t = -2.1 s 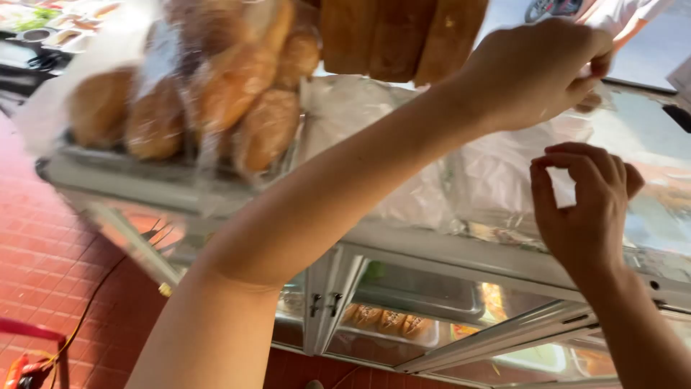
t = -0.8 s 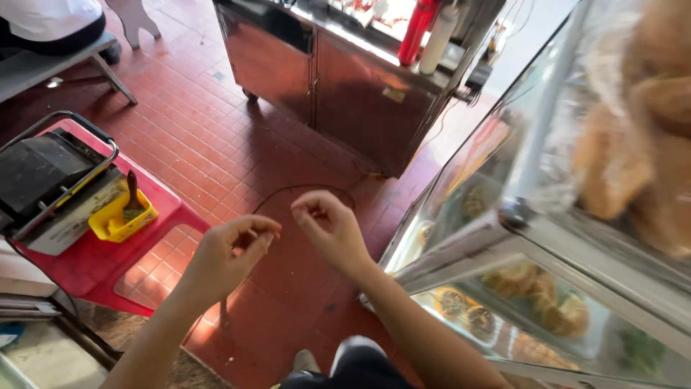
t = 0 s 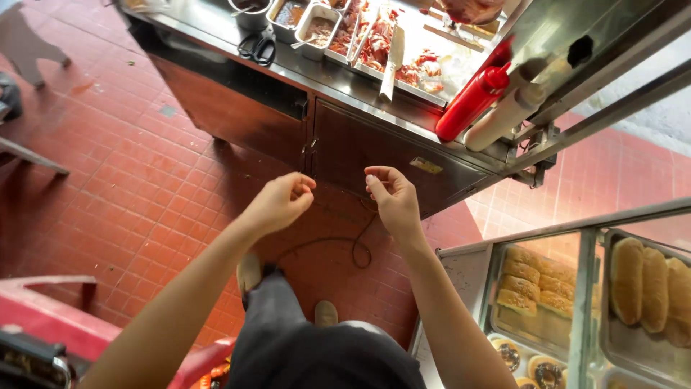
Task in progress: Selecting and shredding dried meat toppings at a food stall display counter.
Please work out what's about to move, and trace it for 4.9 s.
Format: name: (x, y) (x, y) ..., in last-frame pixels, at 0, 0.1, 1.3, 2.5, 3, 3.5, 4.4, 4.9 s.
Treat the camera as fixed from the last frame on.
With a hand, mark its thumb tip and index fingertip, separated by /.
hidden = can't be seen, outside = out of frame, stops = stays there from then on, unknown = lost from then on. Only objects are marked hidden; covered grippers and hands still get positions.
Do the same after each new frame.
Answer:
black-handled scissors: (258, 46) (258, 46) (283, 117) outside outside hidden outside outside
left hand: (309, 195)/(311, 185) (302, 170)/(303, 159) (303, 152)/(280, 159) outside outside unknown
right hand: (370, 176)/(367, 171) (370, 165)/(367, 160) (330, 159)/(332, 161) outside outside outside outside outside

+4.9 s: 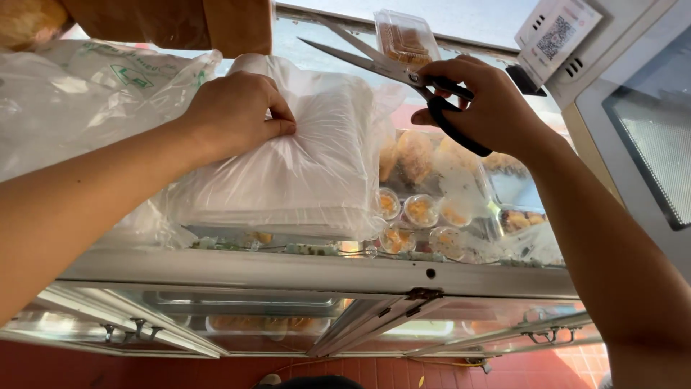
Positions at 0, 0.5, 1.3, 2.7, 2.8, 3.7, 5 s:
black-handled scissors: (416, 81) (410, 133) (411, 129) (373, 130) (374, 130) (364, 128) (372, 123)
clear plastic pack of white wrappers: (289, 157) (294, 155) (294, 159) (278, 161) stops
left hand: (289, 132)/(284, 128) (295, 108)/(287, 109) (293, 106)/(287, 105) (284, 83)/(279, 82) (280, 83)/(274, 78) (286, 84)/(282, 79) (276, 67)/(270, 65)
right hand: (416, 120)/(421, 79) (424, 160)/(412, 128) (426, 158)/(415, 125) (388, 157)/(378, 127) (385, 162)/(380, 129) (371, 160)/(369, 133) (375, 161)/(380, 127)

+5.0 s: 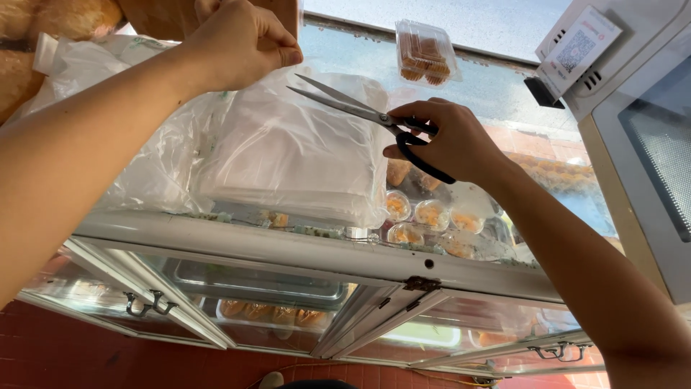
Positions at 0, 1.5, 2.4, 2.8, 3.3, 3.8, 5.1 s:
black-handled scissors: (385, 119) (404, 146) outside outside outside outside outside
left hand: (300, 62)/(295, 60) outside outside outside outside outside outside
right hand: (387, 155)/(394, 124) (402, 163)/(383, 153) outside outside outside outside outside

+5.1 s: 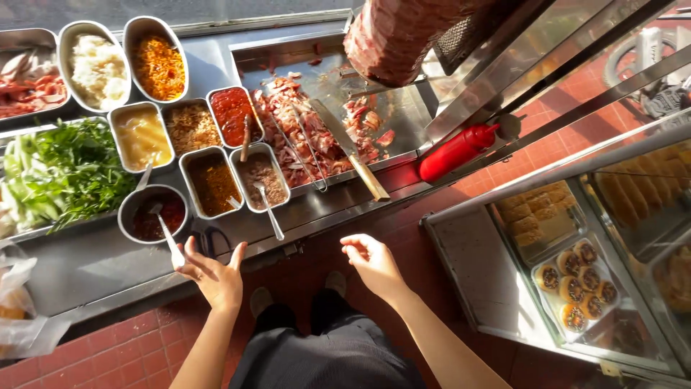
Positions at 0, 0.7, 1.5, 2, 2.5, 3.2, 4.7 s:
left hand: (245, 245)/(187, 238) (422, 307)/(429, 298) outside outside outside outside unknown
right hand: (348, 250)/(342, 243) (455, 319)/(450, 308) outside outside outside outside unknown

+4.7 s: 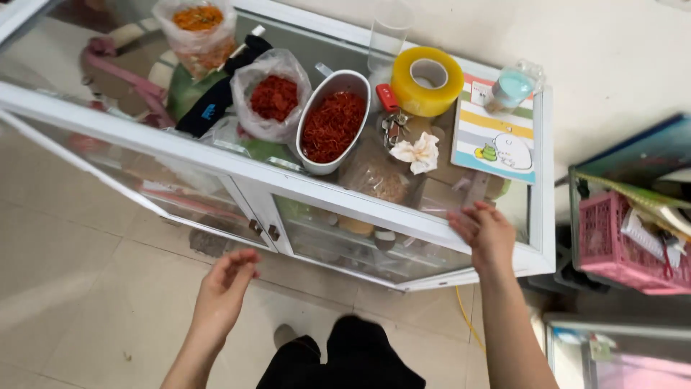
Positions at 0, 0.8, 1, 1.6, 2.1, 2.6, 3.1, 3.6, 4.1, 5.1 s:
strip of red dried meat: hidden hidden hidden (307, 106) (314, 111) (315, 103) (318, 106) (322, 105) (319, 106) (328, 114)
left hand: (248, 267)/(253, 256) (259, 98)/(267, 87) (254, 101)/(260, 89) (292, 102)/(285, 90) (306, 116)/(299, 105) (306, 105)/(304, 88) (308, 105)/(308, 97) (309, 101)/(309, 94) (307, 104)/(307, 96) (296, 91)/(299, 79)
right hand: (479, 205)/(475, 201) (369, 150)/(367, 144) (367, 157)/(366, 151) (322, 126)/(326, 117) (323, 124)/(325, 114) (324, 117)/(327, 109) (328, 119)/(330, 111) (334, 117)/(334, 114) (328, 117)/(330, 114) (340, 115)/(343, 110)

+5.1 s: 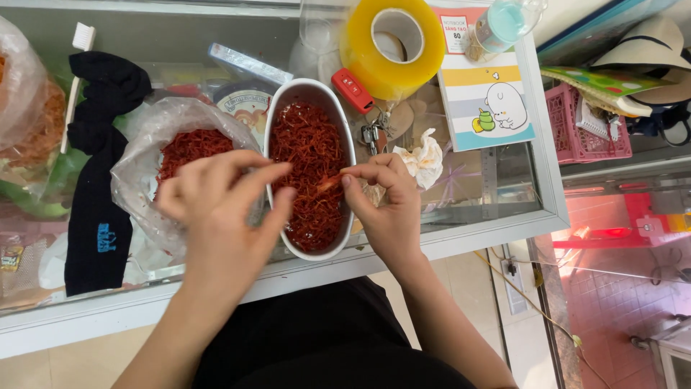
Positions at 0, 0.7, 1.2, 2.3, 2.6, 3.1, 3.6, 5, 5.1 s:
strip of red dried meat: (329, 184) (351, 174) (340, 184) (337, 184) (336, 192) (338, 193) (327, 180) (348, 168) (345, 169)
left hand: (284, 190)/(279, 168) (291, 197)/(283, 194) (319, 190)/(317, 168) (313, 199)/(316, 184) (322, 207)/(327, 195) (325, 204)/(324, 201) (314, 191)/(310, 189) (316, 200)/(322, 191) (316, 201)/(322, 191)
right hand: (347, 180)/(348, 171) (368, 172)/(368, 170) (356, 180)/(357, 175) (352, 179)/(353, 168) (349, 185)/(348, 173) (350, 185)/(350, 177) (343, 201)/(351, 183) (367, 178)/(354, 172) (364, 180)/(352, 174)

